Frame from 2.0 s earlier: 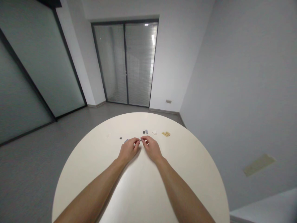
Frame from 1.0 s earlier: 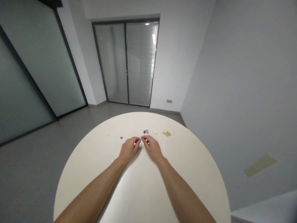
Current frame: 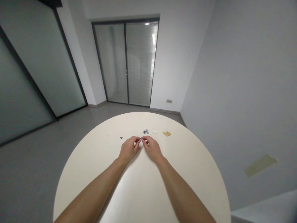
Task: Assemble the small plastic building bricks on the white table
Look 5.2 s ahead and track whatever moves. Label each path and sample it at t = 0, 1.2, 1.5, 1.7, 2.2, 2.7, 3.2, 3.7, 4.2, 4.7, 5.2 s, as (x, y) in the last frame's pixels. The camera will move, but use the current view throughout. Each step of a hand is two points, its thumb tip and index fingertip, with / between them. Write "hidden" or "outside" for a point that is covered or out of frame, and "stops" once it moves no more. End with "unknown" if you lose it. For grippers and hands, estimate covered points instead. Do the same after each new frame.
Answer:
small light gray brick: (142, 139) (141, 140) (141, 140) (142, 139) (142, 140) (144, 140) (149, 138) (149, 136) (149, 134) stops
right hand: (143, 140)/(140, 139) (142, 141)/(141, 140) (142, 141)/(141, 139) (143, 140)/(141, 140) (143, 140)/(142, 141) (146, 140)/(145, 140) (151, 139)/(150, 140) (151, 136)/(149, 138) (151, 136)/(149, 133) (150, 138)/(150, 131) (150, 137)/(151, 129)

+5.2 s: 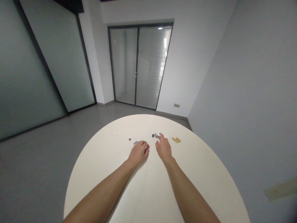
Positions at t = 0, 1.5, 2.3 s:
right hand: (158, 142)/(159, 134) (156, 146)/(154, 143) (150, 150)/(147, 147)

